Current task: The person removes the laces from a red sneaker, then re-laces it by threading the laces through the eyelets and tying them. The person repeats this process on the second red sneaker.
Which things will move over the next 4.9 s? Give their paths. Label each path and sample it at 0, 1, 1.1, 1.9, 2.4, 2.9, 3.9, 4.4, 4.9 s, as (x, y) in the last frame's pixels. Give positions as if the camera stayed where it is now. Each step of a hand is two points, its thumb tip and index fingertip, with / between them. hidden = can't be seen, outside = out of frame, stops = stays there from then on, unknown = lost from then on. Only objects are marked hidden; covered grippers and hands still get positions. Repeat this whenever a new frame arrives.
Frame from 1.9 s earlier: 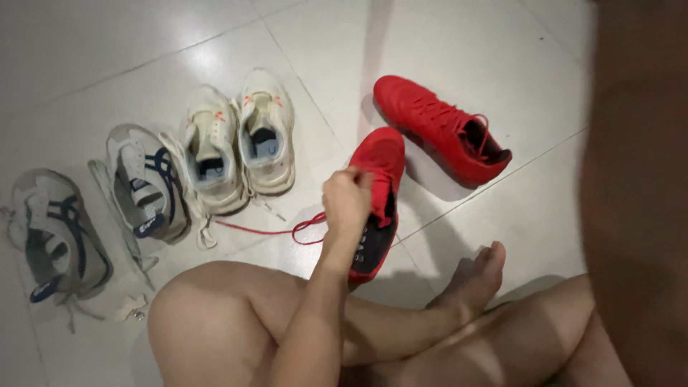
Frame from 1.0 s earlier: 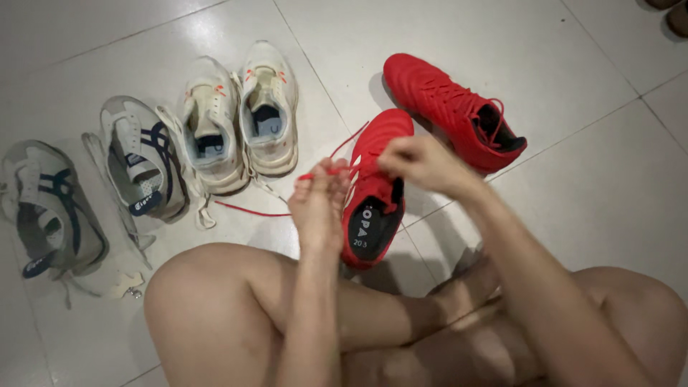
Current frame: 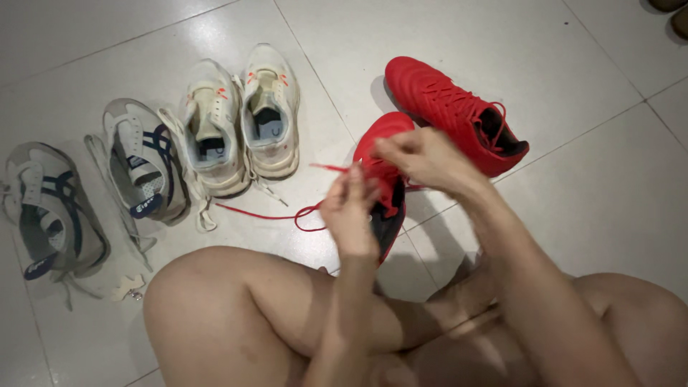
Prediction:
red soccer shoe with white stripes: (384, 185) (374, 193) (374, 194) (388, 195) (377, 194) (375, 196) (378, 197) (377, 192) (379, 191)
red shoelace: (349, 171) (336, 221) (336, 221) (345, 214) (332, 213) (330, 214) (334, 214) (334, 213) (331, 217)
left hand: (349, 174)/(356, 170) (358, 200)/(372, 204) (358, 196)/(372, 202) (399, 206)/(395, 209) (391, 212)/(391, 219) (390, 209)/(391, 208) (396, 210)/(404, 214) (376, 184)/(380, 186) (377, 187)/(386, 186)
right hand: (388, 150)/(390, 158) (373, 175)/(380, 176) (374, 175)/(381, 177) (405, 183)/(409, 184) (400, 182)/(402, 182) (399, 184)/(403, 187) (403, 195)/(399, 186) (399, 186)/(402, 183) (398, 185)/(401, 179)

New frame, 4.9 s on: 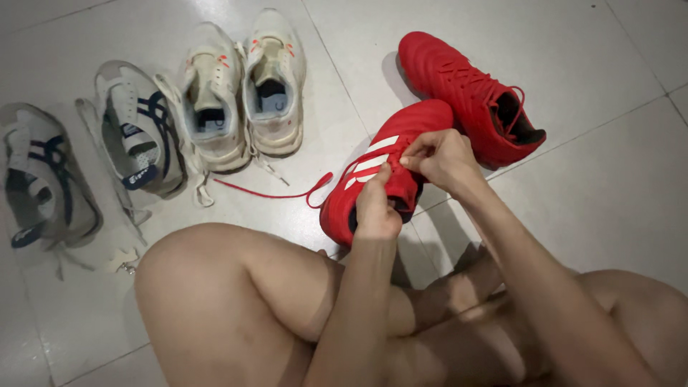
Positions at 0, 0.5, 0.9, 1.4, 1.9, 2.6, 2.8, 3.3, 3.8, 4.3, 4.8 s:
red soccer shoe with white stripes: (383, 168) (384, 169) (386, 170) (388, 174) (389, 173) (392, 180) (381, 179) (395, 175) stops
red shoelace: (332, 192) (333, 191) (329, 193) (332, 195) (334, 197) (345, 194) (345, 185) (359, 185) (381, 162) (386, 159) (335, 193)
left hand: (382, 163)/(391, 163) (386, 167)/(394, 168) (388, 167)/(397, 165) (391, 171)/(403, 167) (389, 169)/(402, 165) (392, 183)/(394, 186) (389, 195)/(398, 181) (393, 202)/(406, 195) (369, 168)/(371, 159) (373, 172)/(371, 164) (376, 177)/(379, 163)
right hand: (405, 162)/(408, 156) (408, 162)/(410, 156) (410, 163)/(410, 154) (411, 169)/(414, 163) (410, 165)/(411, 159) (387, 162)/(389, 154) (373, 174)/(371, 165) (356, 153)/(353, 138) (415, 193)/(411, 173) (424, 193)/(423, 172) (419, 186)/(426, 173)

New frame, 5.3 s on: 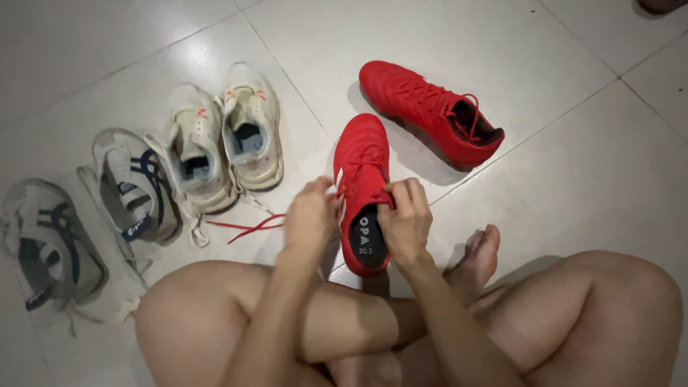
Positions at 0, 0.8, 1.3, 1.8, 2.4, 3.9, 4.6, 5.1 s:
red shoelace: (335, 198) (300, 225) (331, 230) (336, 209) (401, 117) (389, 149) (396, 153) (394, 153)
left hand: (327, 200)/(323, 190) (336, 197)/(330, 192) (334, 194)/(331, 201) (335, 141)/(326, 139) (356, 155)/(359, 143) (372, 169)/(368, 167) (378, 175)/(373, 166) (379, 174)/(372, 167)
right hand: (387, 198)/(387, 188) (386, 201)/(382, 188) (384, 200)/(384, 184) (359, 172)/(357, 153) (525, 32)/(515, 32) (389, 162)/(386, 165) (392, 164)/(395, 164) (388, 163)/(390, 162)

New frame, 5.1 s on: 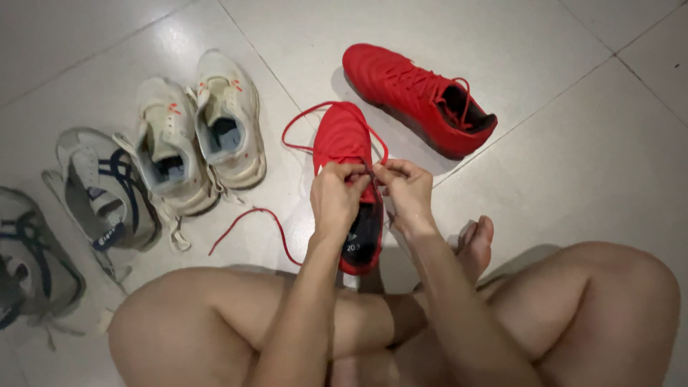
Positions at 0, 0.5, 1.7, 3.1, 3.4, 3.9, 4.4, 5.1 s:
red soccer shoe with white stripes: (350, 187) (348, 191) (338, 211) (327, 198) (327, 195) (322, 190) (330, 193) (343, 194)
red shoelace: (383, 154) (373, 151) (283, 122) (350, 162) (338, 153) (323, 173) (332, 173) (346, 181)
left hand: (368, 177)/(360, 170) (355, 182)/(350, 183) (346, 239)/(340, 234) (325, 194)/(306, 161) (314, 176)/(307, 161) (329, 177)/(320, 157) (323, 181)/(315, 163) (336, 218)/(326, 180)
right hand: (377, 164)/(379, 162) (372, 165)/(378, 166) (305, 112)/(303, 104) (355, 153)/(353, 144) (355, 173)/(354, 167) (331, 204)/(333, 207) (337, 194)/(351, 190) (361, 185)/(365, 167)

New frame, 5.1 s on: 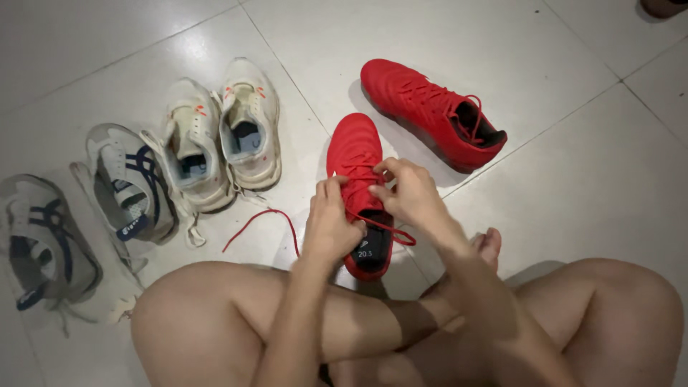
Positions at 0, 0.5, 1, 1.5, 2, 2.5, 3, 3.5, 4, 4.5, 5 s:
red soccer shoe with white stripes: (361, 195) (370, 189) (362, 189) (362, 189) (362, 189) (362, 189) (362, 187) (364, 186) (362, 185) (348, 180) (348, 178)
red shoelace: (363, 183) (358, 178) (334, 189) (332, 208) (330, 213) (349, 182) (361, 180) (359, 178) (326, 230) (301, 177) (305, 177)
left hand: (352, 218)/(344, 180) (367, 205)/(351, 182) (330, 176)/(328, 171) (319, 173)/(325, 180) (325, 181)/(330, 183) (342, 178)/(342, 173) (356, 203)/(347, 188) (357, 210)/(354, 192) (354, 186)/(360, 192) (350, 189)/(350, 190) (350, 184)/(363, 198)
right hand: (378, 187)/(382, 171) (379, 181)/(366, 175) (364, 149)/(368, 154) (363, 147)/(368, 160) (373, 150)/(378, 133) (354, 178)/(354, 171) (370, 176)/(371, 171) (368, 176)/(372, 175) (365, 176)/(370, 174) (369, 185)/(375, 185) (370, 184)/(374, 177)

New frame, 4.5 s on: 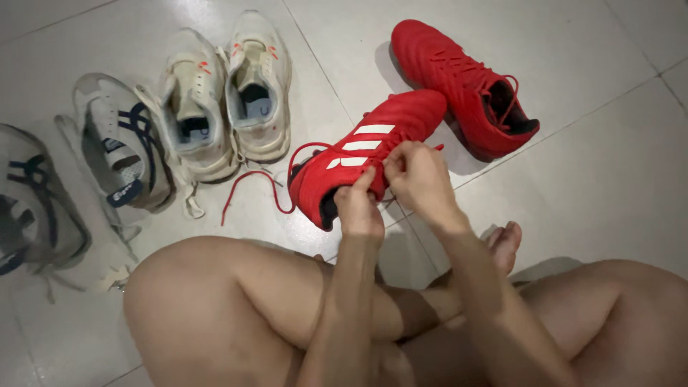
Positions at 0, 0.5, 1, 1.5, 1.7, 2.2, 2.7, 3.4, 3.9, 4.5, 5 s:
red soccer shoe with white stripes: (365, 154) (368, 151) (368, 158) (368, 157) (367, 156) (370, 155) (369, 159) (371, 158) (374, 163) (367, 158) (371, 168)
red shoelace: (315, 145) (319, 146) (318, 147) (316, 148) (316, 147) (319, 147) (317, 150) (319, 160) (321, 160) (319, 163) (323, 171)
left hand: (366, 164)/(366, 165) (368, 158)/(380, 175) (357, 161)/(366, 174) (362, 161)/(361, 159) (363, 160)/(361, 155) (366, 160)/(365, 153) (368, 165)/(357, 157) (368, 169)/(381, 166) (371, 168)/(386, 166) (372, 174)/(375, 164) (381, 177)/(385, 175)
right hand: (389, 161)/(394, 162) (389, 160)/(395, 153) (393, 162)/(393, 164) (386, 160)/(388, 157) (388, 165)/(389, 162) (388, 159)/(391, 154) (391, 165)/(392, 163) (392, 167)/(393, 164) (389, 172)/(391, 165) (385, 168)/(377, 160) (374, 167)/(367, 158)

